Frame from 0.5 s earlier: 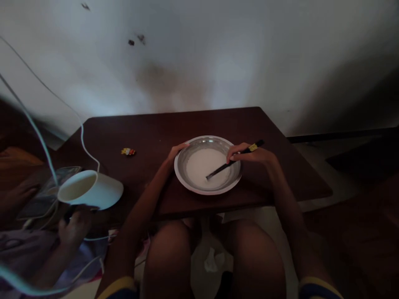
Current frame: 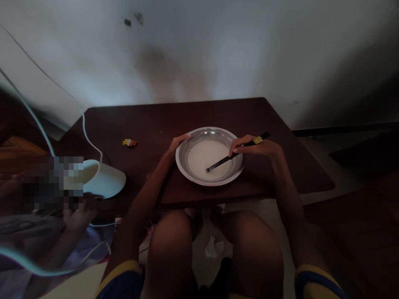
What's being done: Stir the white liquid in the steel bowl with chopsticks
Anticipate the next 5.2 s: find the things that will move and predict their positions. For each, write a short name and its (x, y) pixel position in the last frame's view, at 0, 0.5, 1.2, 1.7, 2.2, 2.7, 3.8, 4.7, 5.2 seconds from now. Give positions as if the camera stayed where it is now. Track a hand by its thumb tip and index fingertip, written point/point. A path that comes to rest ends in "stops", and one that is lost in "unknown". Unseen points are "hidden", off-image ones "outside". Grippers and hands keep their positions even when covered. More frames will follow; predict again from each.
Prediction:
black chopsticks with gold bands: (238, 152) (238, 147) (239, 138) (242, 139) (238, 143) (239, 151) (245, 139) (231, 148) (234, 151)
right hand: (233, 152)/(231, 157) (232, 148)/(229, 152) (233, 137)/(230, 142) (233, 138)/(234, 145) (229, 142)/(227, 147) (233, 152)/(231, 156) (235, 136)/(234, 143) (225, 148)/(222, 153) (230, 149)/(227, 155)

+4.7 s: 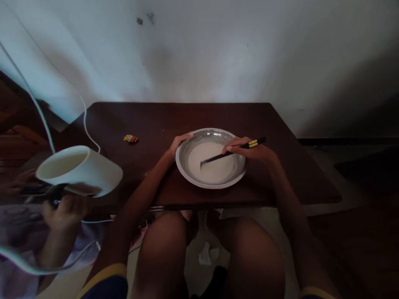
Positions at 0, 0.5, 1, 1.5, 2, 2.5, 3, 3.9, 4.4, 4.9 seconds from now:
black chopsticks with gold bands: (233, 151) (236, 154) (244, 143) (254, 147) (250, 155) (240, 153) (232, 152) (235, 146) (251, 143) (248, 145)
right hand: (227, 150)/(223, 156) (232, 152)/(229, 158) (236, 140)/(233, 146) (240, 146)/(237, 152) (239, 155)/(236, 160) (234, 153)/(231, 159) (227, 150)/(223, 155) (229, 147)/(224, 149) (238, 143)/(233, 148) (241, 145)/(236, 150)

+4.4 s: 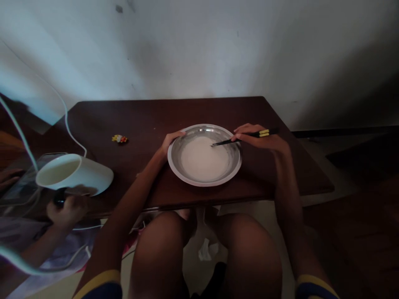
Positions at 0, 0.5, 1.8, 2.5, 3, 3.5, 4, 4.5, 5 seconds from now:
black chopsticks with gold bands: (244, 138) (242, 140) (244, 133) (222, 137) (231, 131) (248, 134) (246, 138) (236, 141) (224, 141)
round steel bowl: (204, 154) (205, 154) (205, 137) stops
left hand: (186, 134)/(190, 133) (185, 133)/(188, 132) (180, 126)/(183, 128) (181, 127)/(183, 128) (180, 128)/(184, 128) (182, 127)/(185, 126) (181, 126)/(185, 128) stops
right hand: (231, 138)/(227, 143) (234, 140)/(230, 145) (231, 131)/(228, 136) (219, 136)/(214, 137) (225, 130)/(221, 134) (231, 132)/(227, 138) (230, 136)/(227, 143) (226, 141)/(222, 146) (220, 141)/(215, 144)

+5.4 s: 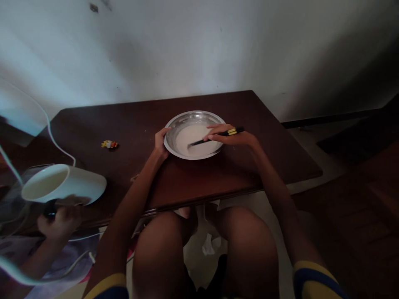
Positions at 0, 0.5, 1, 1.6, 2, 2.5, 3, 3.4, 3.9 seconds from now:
black chopsticks with gold bands: (216, 137) (213, 132) (223, 125) (228, 137) (234, 130) (235, 133) (228, 138) (230, 130) (223, 136)
right hand: (210, 137)/(206, 141) (210, 132)/(205, 134) (216, 126)/(213, 130) (219, 138)/(213, 142) (224, 131)/(220, 134) (221, 135)/(216, 137) (218, 141)/(212, 144) (219, 128)/(217, 135) (213, 138)/(211, 142)

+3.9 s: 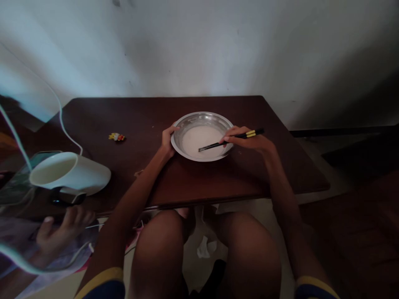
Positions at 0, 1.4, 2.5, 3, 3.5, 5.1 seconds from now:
black chopsticks with gold bands: (231, 140) (222, 139) (240, 131) (240, 135) (233, 142) (229, 132)
right hand: (221, 140)/(219, 144) (215, 139)/(212, 142) (228, 129)/(224, 135) (229, 134)/(224, 139) (223, 142)/(218, 145) (224, 132)/(218, 134)

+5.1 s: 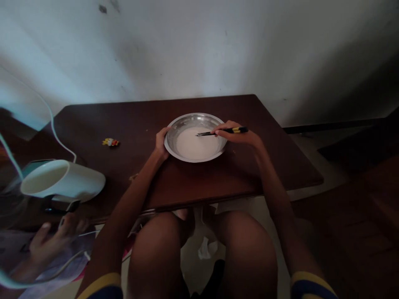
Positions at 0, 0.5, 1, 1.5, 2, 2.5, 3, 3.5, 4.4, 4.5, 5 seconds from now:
black chopsticks with gold bands: (223, 132) (233, 132) (234, 137) (224, 142) (216, 138) (214, 135) (223, 129) (236, 131) (234, 139) (215, 137) (217, 133)
right hand: (217, 132)/(212, 135) (222, 132)/(217, 136) (221, 136)/(217, 140) (216, 141)/(212, 144) (210, 140)/(208, 144) (209, 136)/(206, 139) (216, 129)/(213, 133) (223, 130)/(220, 134) (221, 139)/(216, 142) (214, 138)/(210, 141) (214, 134)/(210, 137)

